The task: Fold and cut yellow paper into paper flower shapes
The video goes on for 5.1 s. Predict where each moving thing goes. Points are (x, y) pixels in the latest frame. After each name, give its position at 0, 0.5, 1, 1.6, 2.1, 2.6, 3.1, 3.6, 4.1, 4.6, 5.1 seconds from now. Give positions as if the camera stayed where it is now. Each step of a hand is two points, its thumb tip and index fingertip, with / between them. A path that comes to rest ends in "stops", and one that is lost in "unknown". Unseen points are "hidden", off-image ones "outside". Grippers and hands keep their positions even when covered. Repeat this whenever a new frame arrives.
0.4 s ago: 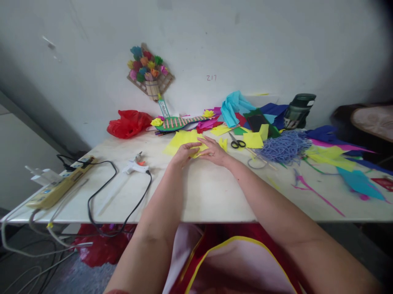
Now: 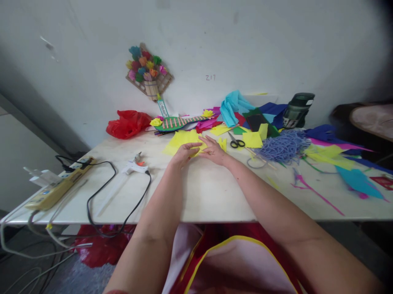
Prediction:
left hand: (199, 150)/(201, 144) (200, 148)/(202, 145) (198, 146)/(197, 146) (197, 145)/(196, 145) (198, 145)/(196, 145) (200, 146)/(198, 146) (203, 148)/(201, 148) (204, 149)/(197, 134) (206, 150)/(201, 137) (200, 141)/(201, 141) (204, 147)/(201, 149)
right hand: (200, 154)/(200, 156) (200, 152)/(203, 158) (203, 151)/(203, 150) (205, 149)/(204, 147) (206, 149)/(207, 151) (209, 140)/(211, 143) (205, 147)/(210, 147) (206, 147)/(210, 148) (205, 148)/(207, 148) (209, 145)/(212, 148) (210, 144)/(212, 147)

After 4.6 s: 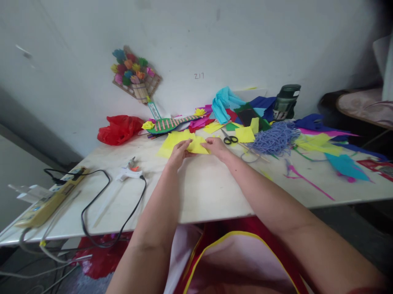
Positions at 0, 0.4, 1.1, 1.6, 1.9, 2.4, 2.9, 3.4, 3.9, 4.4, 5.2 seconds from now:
left hand: (192, 141)/(193, 141) (196, 147)/(194, 149) (199, 151)/(200, 150) (195, 146)/(195, 146) (195, 146)/(195, 146) (194, 145)/(194, 146) (197, 148)/(198, 149) (196, 149)/(195, 147) (192, 149)/(194, 146) (189, 147)/(194, 144) (193, 150)/(193, 146)

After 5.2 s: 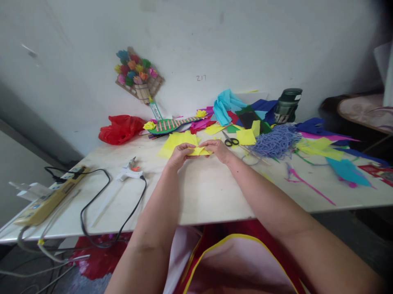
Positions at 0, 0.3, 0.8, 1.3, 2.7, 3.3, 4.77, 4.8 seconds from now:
right hand: (204, 148)/(199, 146) (205, 141)/(203, 148) (201, 148)/(206, 152) (204, 142)/(205, 149) (200, 149)/(204, 153) (201, 153)/(205, 155) (200, 153)/(203, 151) (201, 153)/(203, 151)

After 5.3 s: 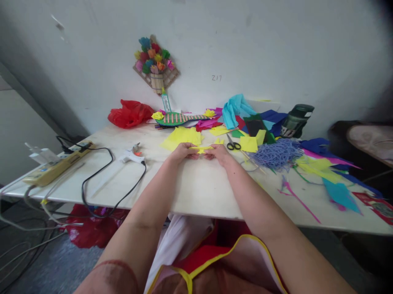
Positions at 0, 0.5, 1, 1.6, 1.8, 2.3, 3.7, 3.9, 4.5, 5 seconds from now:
left hand: (200, 151)/(197, 149) (198, 151)/(198, 148) (196, 149)/(198, 145) (194, 149)/(196, 146) (194, 148)/(196, 146) (192, 148)/(196, 146) (201, 151)/(195, 156) (203, 149)/(199, 153) (204, 146)/(196, 154) (204, 145)/(196, 157)
right hand: (204, 152)/(205, 150) (206, 150)/(205, 147) (208, 150)/(205, 146) (208, 150)/(206, 147) (209, 151)/(206, 148) (206, 149)/(206, 150) (210, 140)/(202, 147) (209, 140)/(204, 151) (204, 145)/(205, 151) (206, 144)/(208, 150)

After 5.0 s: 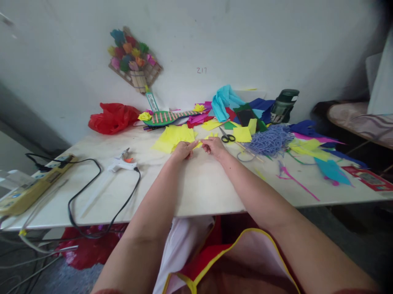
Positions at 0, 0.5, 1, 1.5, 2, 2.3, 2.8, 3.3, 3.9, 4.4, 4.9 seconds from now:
left hand: (198, 141)/(192, 154) (194, 142)/(189, 151) (191, 137)/(190, 147) (199, 146)/(193, 152) (199, 147)/(194, 152) (199, 144)/(195, 150) (203, 147)/(198, 152) stops

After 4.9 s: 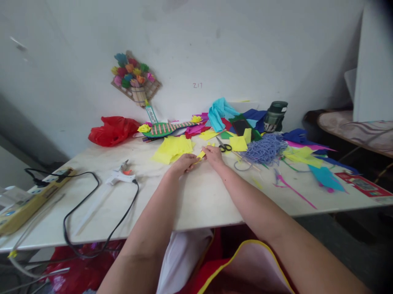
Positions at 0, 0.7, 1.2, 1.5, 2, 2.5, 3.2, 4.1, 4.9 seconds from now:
folded yellow paper petal: (201, 154) (200, 150) (200, 147) (201, 147) (205, 147) (205, 149) hidden hidden hidden
yellow paper square: (177, 145) (177, 145) (177, 145) (177, 145) (177, 145) (178, 145) (177, 145) (179, 138) (201, 143)
left hand: (201, 158)/(197, 162) (199, 156)/(196, 160) (198, 154)/(195, 160) (201, 155)/(199, 161) (182, 151)/(181, 149) (185, 154)/(184, 153) (185, 153)/(185, 153) (177, 145)/(177, 140) (187, 144)/(190, 148)
right hand: (203, 147)/(202, 154) (196, 150)/(199, 155) (198, 150)/(198, 154) (201, 150)/(201, 153) (206, 151)/(206, 154) (207, 151)/(208, 153) (195, 160)/(193, 156) (197, 155)/(195, 152) (217, 139)/(203, 146)

